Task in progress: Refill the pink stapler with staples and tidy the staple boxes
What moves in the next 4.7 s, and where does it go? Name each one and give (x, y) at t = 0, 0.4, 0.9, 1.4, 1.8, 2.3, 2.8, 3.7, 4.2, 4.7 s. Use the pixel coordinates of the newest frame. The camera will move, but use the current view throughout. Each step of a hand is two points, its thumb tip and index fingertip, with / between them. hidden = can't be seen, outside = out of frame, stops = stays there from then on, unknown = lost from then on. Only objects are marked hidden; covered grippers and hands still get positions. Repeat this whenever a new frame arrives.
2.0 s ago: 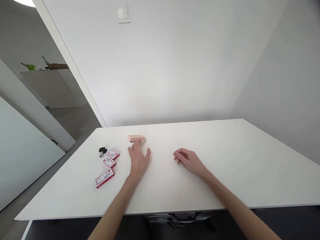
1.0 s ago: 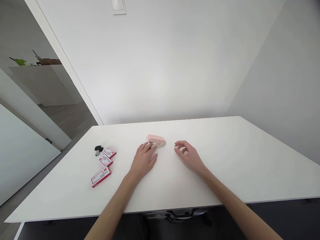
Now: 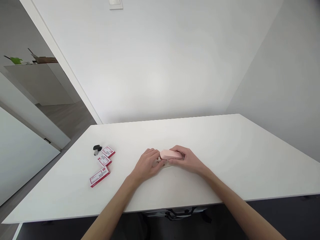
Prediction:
red and white staple box: (99, 176) (99, 176) (99, 176) (99, 176) (99, 176) (99, 176) (99, 176) (99, 176) (99, 179) (157, 190)
left hand: (165, 160)/(161, 164) (166, 160)/(164, 163) (167, 161)/(165, 164) (168, 164)/(170, 163) (168, 163)/(168, 163) (168, 164)/(169, 162) (168, 163)/(168, 161) (142, 157)/(142, 152) (98, 186)/(92, 181) (154, 198)/(152, 184)
right hand: (170, 161)/(170, 156) (171, 160)/(170, 156) (171, 158)/(168, 153) (172, 156)/(168, 153) (173, 155)/(169, 153) (176, 156)/(171, 153) (185, 143)/(174, 147) (190, 137)/(185, 142) (197, 144)/(193, 147) (188, 180)/(186, 182)

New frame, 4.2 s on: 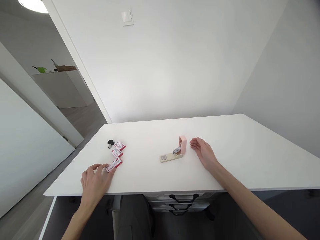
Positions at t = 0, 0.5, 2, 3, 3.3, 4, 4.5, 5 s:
red and white staple box: (114, 165) (161, 173) (173, 168) (179, 166) (179, 164) (177, 167) (178, 163) (173, 162)
left hand: (114, 169)/(108, 166) (159, 179)/(157, 169) (173, 174)/(170, 164) (172, 171)/(172, 162) (169, 169)/(170, 161) (170, 172)/(173, 167) (172, 173)/(173, 167) (172, 172)/(172, 164)
right hand: (196, 138)/(194, 141) (187, 165)/(186, 168) (183, 171)/(177, 169) (185, 170)/(182, 160) (186, 168)/(183, 159) (189, 167)/(184, 166) (189, 163)/(185, 156) (180, 158)/(177, 156)

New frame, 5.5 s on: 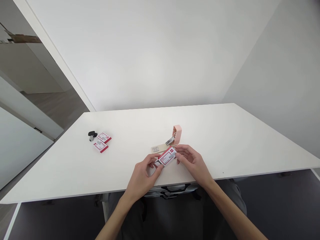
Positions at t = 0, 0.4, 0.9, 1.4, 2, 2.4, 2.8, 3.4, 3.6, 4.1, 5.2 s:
red and white staple box: (166, 157) (182, 152) (178, 153) (175, 156) (170, 160) (165, 159) (168, 155) (171, 156) (171, 156) (169, 161) (170, 165)
left hand: (163, 165)/(162, 156) (150, 156)/(155, 154) (157, 159)/(158, 156) (159, 161)/(160, 158) (159, 163)/(162, 161) (162, 165)/(163, 164) (159, 164)/(162, 162) (159, 161)/(162, 155) (160, 162)/(161, 157) (165, 167)/(159, 163) (161, 165)/(164, 159)
right hand: (177, 153)/(175, 150) (191, 147)/(185, 142) (187, 154)/(181, 146) (185, 156)/(177, 148) (180, 152)/(173, 147) (176, 155)/(171, 149) (177, 154)/(174, 147) (178, 158)/(176, 153) (179, 158)/(177, 153) (177, 165)/(174, 158) (179, 168)/(172, 159)

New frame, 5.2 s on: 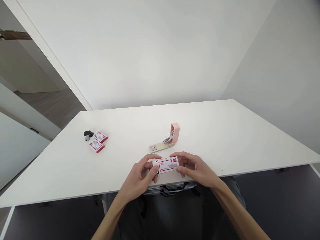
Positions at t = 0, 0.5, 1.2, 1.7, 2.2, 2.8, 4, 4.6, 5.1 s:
red and white staple box: (167, 165) (167, 166) (166, 174) (165, 167) (107, 153) (102, 155) stops
strip of silver staples: (158, 169) (158, 169) (158, 169) (158, 169) (158, 169) (158, 169) (156, 170) (160, 164) (162, 162)
left hand: (158, 166)/(161, 159) (161, 170)/(161, 160) (160, 176)/(166, 169) (161, 166)/(164, 160) (104, 156)/(99, 152) (93, 160)/(91, 159) (147, 170)/(150, 167) (159, 164)/(161, 166) (161, 163)/(163, 159)
right hand: (176, 168)/(170, 158) (175, 171)/(169, 161) (174, 180)/(164, 165) (174, 176)/(166, 159) (175, 166)/(169, 153) (173, 168)/(168, 161) (158, 170)/(161, 170) (162, 168)/(162, 161) (164, 165)/(163, 164)

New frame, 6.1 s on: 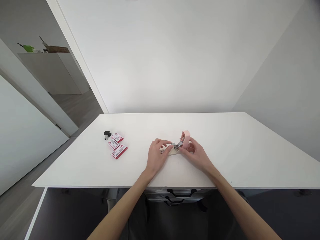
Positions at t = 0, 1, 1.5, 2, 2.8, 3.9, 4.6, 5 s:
red and white staple box: (119, 151) (119, 151) (119, 151) (119, 151) (119, 151) (119, 151) (134, 154) (160, 152)
red and white staple box: (114, 144) (114, 144) (114, 144) (114, 144) (114, 144) (114, 144) (119, 151) (120, 150)
left hand: (172, 146)/(173, 144) (176, 149)/(176, 147) (175, 150)/(174, 149) (171, 147)/(171, 146) (166, 151)/(173, 140) (160, 150)/(165, 139) (136, 163)/(138, 152) (163, 162)/(165, 151)
right hand: (181, 148)/(181, 141) (182, 149)/(181, 144) (184, 147)/(181, 142) (181, 149)/(178, 144) (180, 150)/(178, 145) (180, 150)/(180, 146) (177, 154)/(182, 144) (179, 152)/(183, 143)

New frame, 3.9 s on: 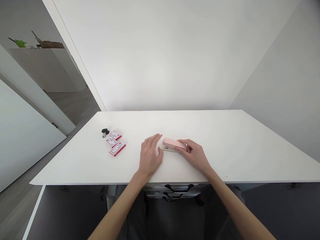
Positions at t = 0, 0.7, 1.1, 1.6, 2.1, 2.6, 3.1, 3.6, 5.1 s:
red and white staple box: (118, 149) (133, 151) (159, 149) (170, 148) (169, 146) (169, 146) (169, 146) (169, 146) hidden
red and white staple box: (112, 141) (117, 148) (118, 148) (118, 148) (118, 148) (118, 148) (121, 149) (129, 151) (169, 144)
left hand: (158, 147)/(163, 136) (134, 160)/(136, 149) (161, 159)/(163, 147) (168, 159)/(171, 145) (166, 157)/(171, 145) (143, 151)/(144, 143) (124, 154)/(118, 147) (132, 154)/(129, 142) (171, 152)/(167, 136)
right hand: (177, 147)/(178, 142) (175, 151)/(180, 141) (177, 149)/(181, 140) (178, 147)/(181, 140) (178, 147)/(180, 141) (184, 140)/(183, 142) stops

